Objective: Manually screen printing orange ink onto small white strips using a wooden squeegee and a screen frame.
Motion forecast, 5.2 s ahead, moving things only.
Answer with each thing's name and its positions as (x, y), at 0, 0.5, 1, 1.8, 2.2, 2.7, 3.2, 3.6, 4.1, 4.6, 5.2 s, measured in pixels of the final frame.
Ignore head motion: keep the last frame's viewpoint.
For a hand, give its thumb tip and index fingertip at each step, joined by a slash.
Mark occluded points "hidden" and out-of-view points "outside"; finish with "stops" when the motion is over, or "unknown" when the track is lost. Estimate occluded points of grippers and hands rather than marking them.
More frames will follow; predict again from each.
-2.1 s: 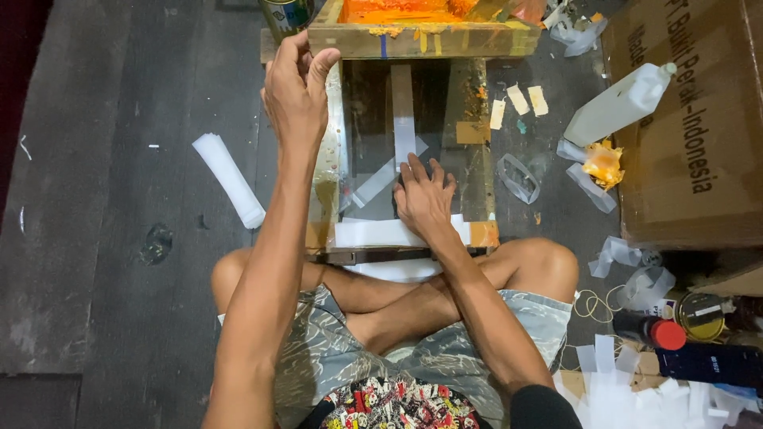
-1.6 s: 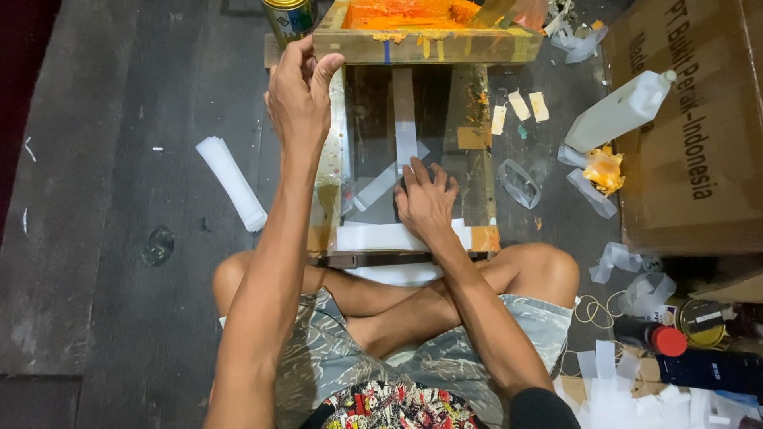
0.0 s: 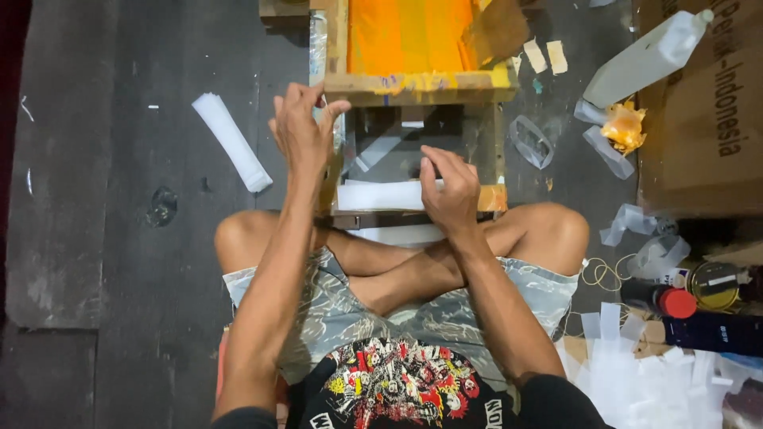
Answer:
wooden screen frame with orange ink: (417, 42) (415, 63) (399, 55) stops
wooden squeegee: (496, 32) (496, 32) (469, 95) (411, 101) (411, 102) (405, 56) (411, 89) (414, 54) (410, 103) (410, 47) (410, 104)
left hand: (350, 97)/(331, 87) (354, 148)/(342, 135) (359, 79)/(343, 84) (347, 79)/(341, 76) (351, 78)/(337, 74) (354, 78)/(339, 76) (356, 59)/(338, 55) (362, 93)/(349, 94) (351, 54)/(335, 49) (358, 89)/(345, 86) (351, 61)/(338, 52)
right hand: (424, 161)/(421, 148) (433, 159)/(427, 149) (456, 107)/(472, 107) (419, 110)/(412, 103) (435, 109)/(418, 93) (419, 69)/(405, 56) (427, 100)/(413, 84) (425, 67)/(412, 54) (431, 115)/(412, 97) (422, 57)/(406, 46) (428, 117)/(411, 99)

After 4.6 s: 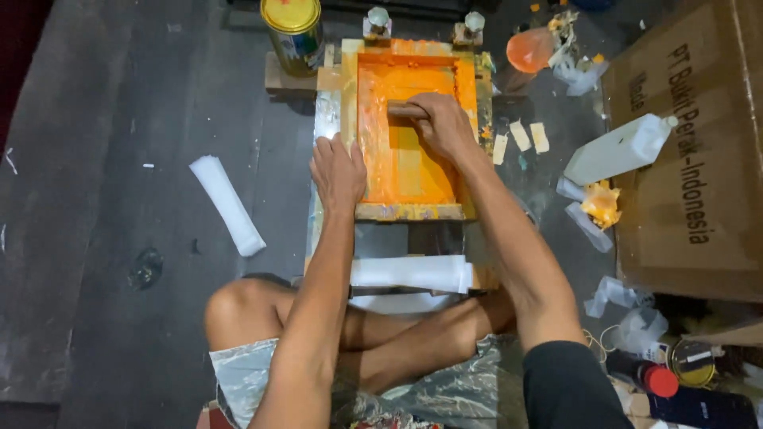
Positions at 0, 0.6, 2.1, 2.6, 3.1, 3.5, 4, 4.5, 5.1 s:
wooden squeegee: (411, 111) (415, 170) (403, 105) (410, 177) (406, 103) (404, 143) (406, 143) (405, 123) (409, 145)
left hand: (356, 144)/(341, 138) (349, 115)/(335, 106) (349, 133)/(334, 129) (346, 120)/(333, 111) (343, 136)/(335, 126) (343, 130)/(336, 123) (335, 129)/(330, 120) stops
right hand: (421, 119)/(406, 108) (429, 179)/(413, 163) (411, 107)/(398, 101) (425, 185)/(409, 166) (424, 119)/(405, 100) (413, 152)/(403, 139) (419, 159)/(405, 140) (416, 134)/(405, 120) (423, 155)/(408, 136)

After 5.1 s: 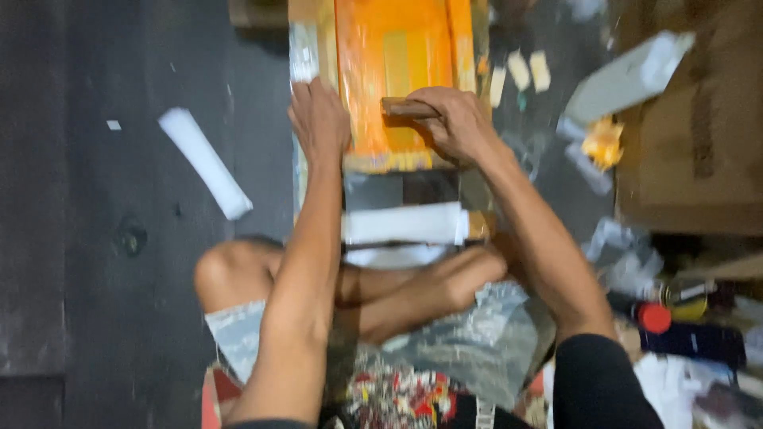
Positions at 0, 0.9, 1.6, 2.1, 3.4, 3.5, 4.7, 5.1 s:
wooden squeegee: (412, 108) (408, 133) (401, 96) (408, 116) (399, 71) (397, 60) (391, 74) (395, 136)
left hand: (329, 89)/(327, 85) (325, 73)/(320, 61) (329, 94)/(325, 87) (325, 88)/(319, 79) (326, 105)/(320, 98) (326, 104)/(318, 94) (321, 97)/(316, 89) (317, 79)/(312, 73)
right hand: (427, 118)/(411, 98) (427, 141)/(406, 123) (409, 104)/(400, 93) (418, 130)/(405, 110) (419, 89)/(399, 67) (410, 75)/(394, 54) (402, 84)/(391, 72) (410, 144)/(394, 127)

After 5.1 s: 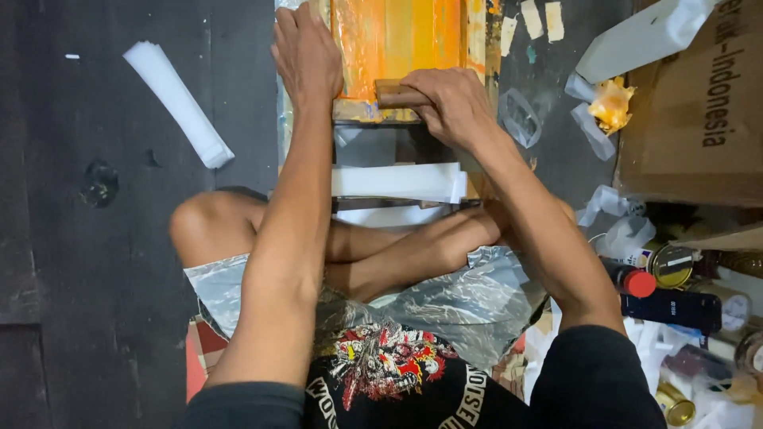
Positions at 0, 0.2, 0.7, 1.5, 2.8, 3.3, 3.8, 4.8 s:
wooden screen frame with orange ink: (399, 32) (399, 32) (399, 32) (399, 32) (399, 32) (399, 32) (399, 32) (435, 31)
wooden squeegee: (407, 94) (410, 92) outside (412, 39) (408, 25) (407, 109) (472, 64) (474, 69)
left hand: (317, 21)/(311, 12) (318, 31)/(311, 19) (319, 46)/(312, 38) (326, 54)/(322, 49) (325, 57)/(320, 51) (317, 31)/(311, 22) (316, 28)/(311, 19) (332, 52)/(294, 3)
right hand: (423, 104)/(407, 83) (427, 102)/(403, 88) (409, 8)/(397, 4) (436, 53)/(414, 27) (419, 35)/(401, 25) (424, 119)/(406, 104) (467, 77)/(487, 56) (497, 124)/(489, 106)

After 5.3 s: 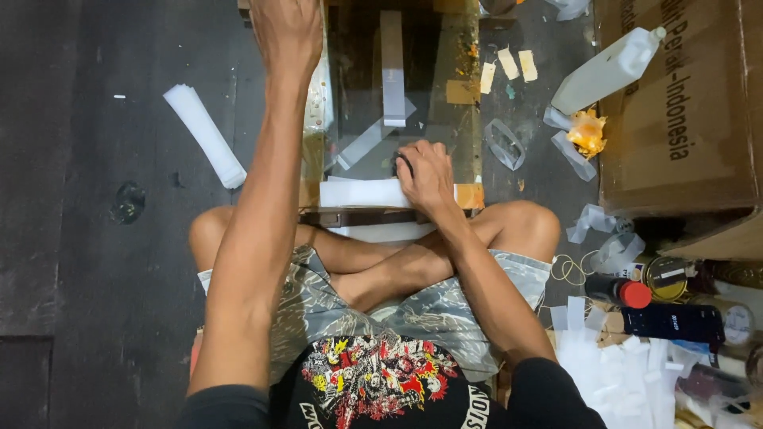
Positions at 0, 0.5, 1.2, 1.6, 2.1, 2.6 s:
wooden screen frame with orange ink: hidden hidden hidden (406, 51) (389, 74) (349, 60)
translucent white strip: (392, 69) (392, 69) (374, 96) (442, 169) (434, 160) (31, 86)
left hand: outside outside/(299, 2) outside/(298, 0) (348, 68)/(319, 53) (343, 131)/(322, 107) (181, 150)/(184, 142)
right hand: (397, 162)/(399, 154) (389, 150)/(398, 127) (392, 151)/(390, 149) (491, 144)/(492, 143) (489, 132)/(487, 129) (222, 67)/(213, 60)

